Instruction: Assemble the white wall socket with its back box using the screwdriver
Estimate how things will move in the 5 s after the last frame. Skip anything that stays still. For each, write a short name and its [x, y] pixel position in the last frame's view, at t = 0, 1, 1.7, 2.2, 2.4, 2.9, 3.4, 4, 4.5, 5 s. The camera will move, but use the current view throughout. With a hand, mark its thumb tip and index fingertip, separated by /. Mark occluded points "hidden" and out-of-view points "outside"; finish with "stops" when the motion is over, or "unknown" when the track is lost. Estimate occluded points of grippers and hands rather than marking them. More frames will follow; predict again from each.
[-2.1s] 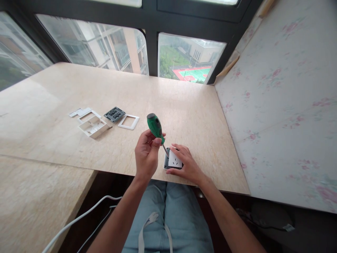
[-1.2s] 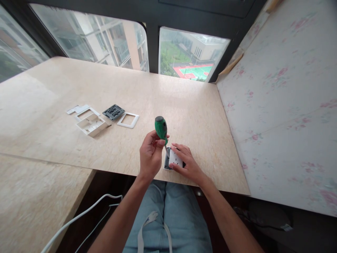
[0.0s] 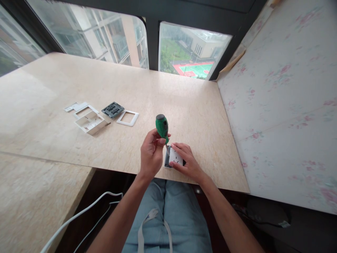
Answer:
green-handled screwdriver: [163, 131] [159, 131] [171, 140] [171, 144] [174, 145] [176, 145] [171, 146] [167, 146] [173, 140] [178, 144]
left hand: [165, 137]/[166, 132] [161, 137]/[161, 133] [172, 152]/[170, 131] [166, 142]/[181, 136] [167, 147]/[176, 134] [166, 135]/[180, 137] [165, 124]/[175, 152] [158, 125]/[173, 150] [169, 142]/[176, 145] [171, 133]/[182, 140]
right hand: [170, 163]/[170, 145] [171, 163]/[171, 157] [171, 164]/[172, 152] stops

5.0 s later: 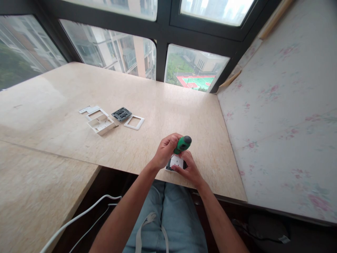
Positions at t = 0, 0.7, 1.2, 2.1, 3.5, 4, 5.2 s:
green-handled screwdriver: [181, 146] [175, 140] [174, 140] [181, 143] [176, 144] [177, 145] [173, 145]
left hand: [175, 136]/[184, 144] [169, 130]/[179, 147] [165, 129]/[178, 146] [174, 134]/[186, 148] [167, 132]/[182, 140] [174, 129]/[180, 151] [166, 138]/[176, 140]

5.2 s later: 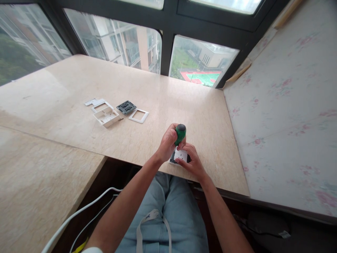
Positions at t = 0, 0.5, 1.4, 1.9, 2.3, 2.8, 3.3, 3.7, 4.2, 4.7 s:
left hand: [173, 129]/[182, 133] [179, 133]/[184, 131] [171, 128]/[185, 127] [176, 122]/[186, 136] [182, 130]/[181, 131] [170, 126]/[184, 129] [177, 119]/[184, 144] [179, 131]/[179, 131] [169, 122]/[187, 137] [178, 130]/[192, 137]

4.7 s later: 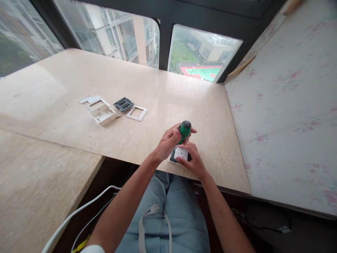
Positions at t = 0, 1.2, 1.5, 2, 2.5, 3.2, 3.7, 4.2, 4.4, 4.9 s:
left hand: [178, 129]/[193, 136] [174, 124]/[189, 128] [174, 125]/[189, 128] [171, 123]/[187, 127] [171, 122]/[188, 127] [177, 125]/[191, 130] [179, 130]/[190, 134] [179, 126]/[191, 143] [182, 123]/[190, 143] [183, 132]/[184, 136]

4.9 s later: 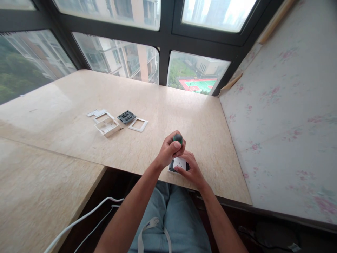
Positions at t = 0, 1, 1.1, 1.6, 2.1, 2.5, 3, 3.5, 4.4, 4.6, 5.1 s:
left hand: [178, 143]/[180, 146] [178, 134]/[185, 141] [176, 134]/[184, 143] [182, 137]/[181, 150] [173, 135]/[182, 142] [177, 140]/[183, 139] [191, 151]/[172, 143] [185, 152]/[183, 135] [187, 151]/[181, 138] [185, 149]/[175, 137] [169, 140]/[178, 138]

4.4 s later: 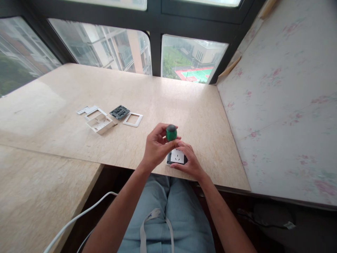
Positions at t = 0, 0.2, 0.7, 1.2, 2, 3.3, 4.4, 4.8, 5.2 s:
green-handled screwdriver: [171, 136] [170, 136] [167, 138] [143, 139] [159, 156] [158, 152] stops
left hand: [183, 143]/[175, 130] [181, 141]/[169, 129] [163, 133]/[173, 130] [162, 132]/[159, 132] [166, 162]/[167, 159] [170, 155]/[166, 145] [172, 165]/[168, 142] stops
right hand: [171, 166]/[175, 148] [171, 166]/[175, 148] [171, 166]/[175, 148] [172, 165]/[178, 143] [180, 167]/[186, 151] [179, 166]/[183, 144] [178, 164]/[178, 144] [180, 161]/[172, 148] [181, 164]/[177, 156]

